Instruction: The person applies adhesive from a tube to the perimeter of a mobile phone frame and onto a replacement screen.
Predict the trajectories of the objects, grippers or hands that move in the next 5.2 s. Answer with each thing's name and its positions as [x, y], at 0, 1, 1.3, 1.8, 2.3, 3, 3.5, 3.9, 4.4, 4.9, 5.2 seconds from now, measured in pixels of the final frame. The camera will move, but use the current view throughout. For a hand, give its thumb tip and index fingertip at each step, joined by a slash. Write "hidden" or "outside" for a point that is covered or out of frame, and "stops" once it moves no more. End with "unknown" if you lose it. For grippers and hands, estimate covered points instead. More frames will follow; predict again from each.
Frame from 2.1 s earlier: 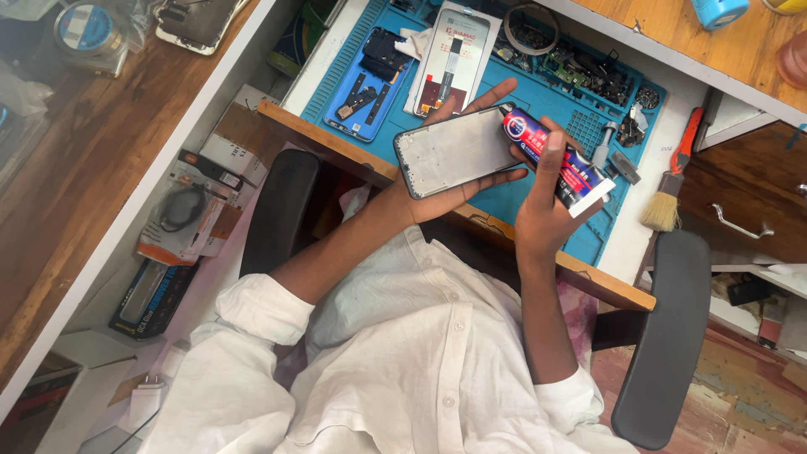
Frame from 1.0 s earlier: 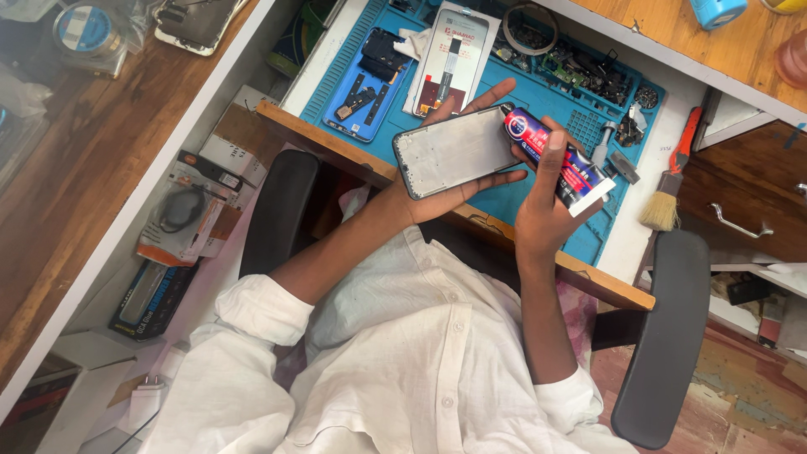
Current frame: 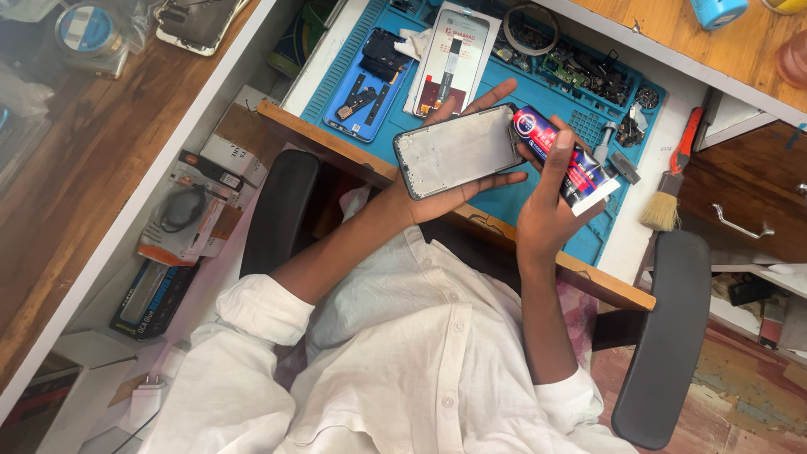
silver and black phone frame: [459, 151] [458, 152] [459, 153] [459, 152] [459, 152] [460, 152] [457, 153] [458, 152] [459, 152] [458, 152] [434, 138]
red and blue adhesive tube: [564, 158] [560, 159] [563, 159] [562, 158] [565, 160] [563, 159] [559, 160] [560, 161] [562, 161] [580, 169] [562, 180]
left hand: [449, 91]/[510, 86] [448, 92]/[511, 83] [448, 91]/[511, 85] [448, 91]/[512, 83] [448, 91]/[511, 85] [448, 92]/[508, 87] [448, 92]/[509, 85] [448, 91]/[509, 84] [449, 91]/[512, 82] [453, 100]/[502, 78] [414, 101]/[436, 59]
right hand: [562, 141]/[554, 125] [561, 139]/[555, 125] [564, 141]/[560, 125] [563, 140]/[559, 127] [563, 141]/[561, 126] [562, 141]/[560, 127] [560, 142]/[553, 129] [558, 143]/[554, 132] [559, 142]/[555, 130] [581, 149]/[574, 131] [579, 168]/[559, 141]

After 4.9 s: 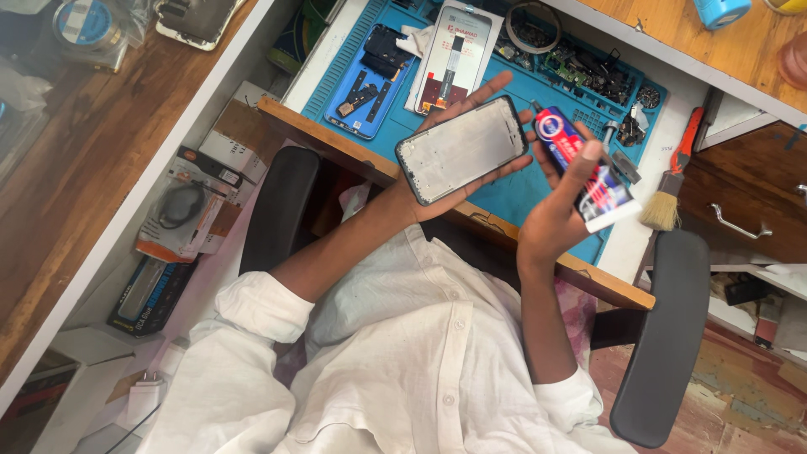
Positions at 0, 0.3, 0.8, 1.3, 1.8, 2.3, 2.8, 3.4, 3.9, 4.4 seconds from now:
silver and black phone frame: [462, 150] [436, 136] [499, 167] [482, 173] [498, 178] stops
red and blue adhesive tube: [584, 168] [566, 179] [562, 200] [588, 175] [557, 165] [550, 172] stops
left hand: [457, 98]/[506, 75] [418, 98]/[439, 55] [453, 116]/[477, 71] [438, 109]/[499, 99] [464, 109]/[523, 106] [467, 114]/[528, 108] stops
right hand: [585, 148]/[578, 129] [584, 167]/[563, 140] [585, 190]/[560, 160] [602, 175]/[588, 128] [548, 145]/[547, 122] [539, 151]/[539, 130] stops

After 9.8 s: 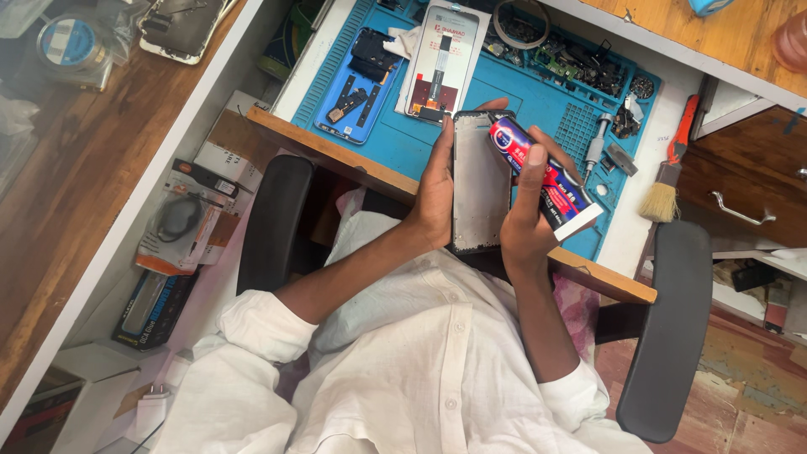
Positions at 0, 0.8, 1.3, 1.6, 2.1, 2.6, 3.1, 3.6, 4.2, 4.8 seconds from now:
red and blue adhesive tube: [543, 177] [552, 174] [552, 172] [553, 173] [556, 171] stops
right hand: [537, 156]/[536, 136] [543, 156]/[545, 134] [545, 153]/[544, 136] [547, 151]/[548, 135] [549, 150]/[551, 134] [551, 151]/[554, 135] [550, 150]/[549, 135] [551, 152]/[553, 135] stops

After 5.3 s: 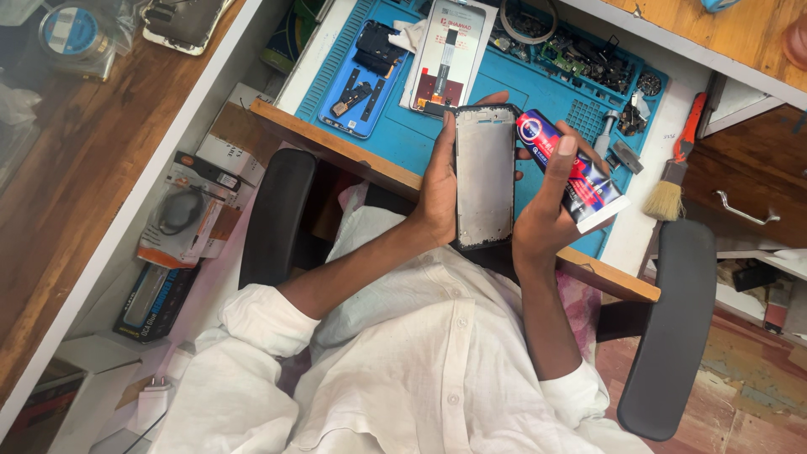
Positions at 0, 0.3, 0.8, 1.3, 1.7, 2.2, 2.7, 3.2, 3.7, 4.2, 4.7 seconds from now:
silver and black phone frame: [485, 177] [485, 176] [485, 176] [484, 177] [491, 177] [536, 172] [532, 182] [520, 185] [479, 158] stops
red and blue adhesive tube: [569, 169] [567, 170] [569, 170] [569, 171] [592, 181] [627, 186] [657, 185] [647, 184] [533, 190] [495, 191] [491, 194]
left hand: [442, 112]/[506, 96] [442, 112]/[505, 95] [442, 113]/[505, 96] [441, 114]/[504, 95] [441, 119]/[496, 91] [483, 177]/[493, 85] [442, 110]/[549, 113] [446, 112]/[533, 113] [450, 109]/[509, 96] [450, 117]/[513, 97] [451, 118]/[512, 98]
right hand: [564, 148]/[569, 135] [564, 147]/[566, 133] [565, 148]/[569, 134] [566, 148]/[568, 137] [599, 162]/[590, 146] [663, 195]/[634, 159] [705, 188]/[645, 165] [681, 180]/[645, 147] [528, 173]/[518, 151] [476, 171]/[475, 147] [475, 172]/[473, 151]

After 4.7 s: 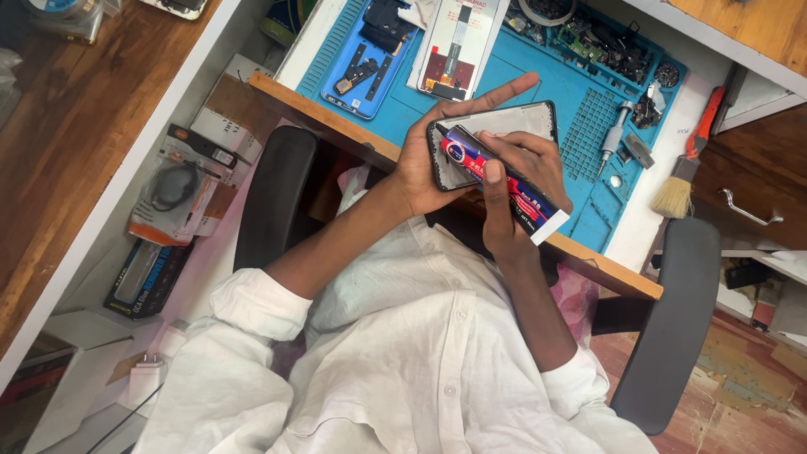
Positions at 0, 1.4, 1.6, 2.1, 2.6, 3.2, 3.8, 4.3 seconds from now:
red and blue adhesive tube: [503, 184] [506, 182] [505, 182] [511, 181] [516, 181] stops
right hand: [487, 160]/[486, 137] [492, 158]/[488, 135] [494, 158]/[490, 134] [496, 158]/[492, 134] [502, 158]/[497, 134] [503, 158]/[498, 134] [508, 157]/[501, 134] [510, 157]/[503, 134]

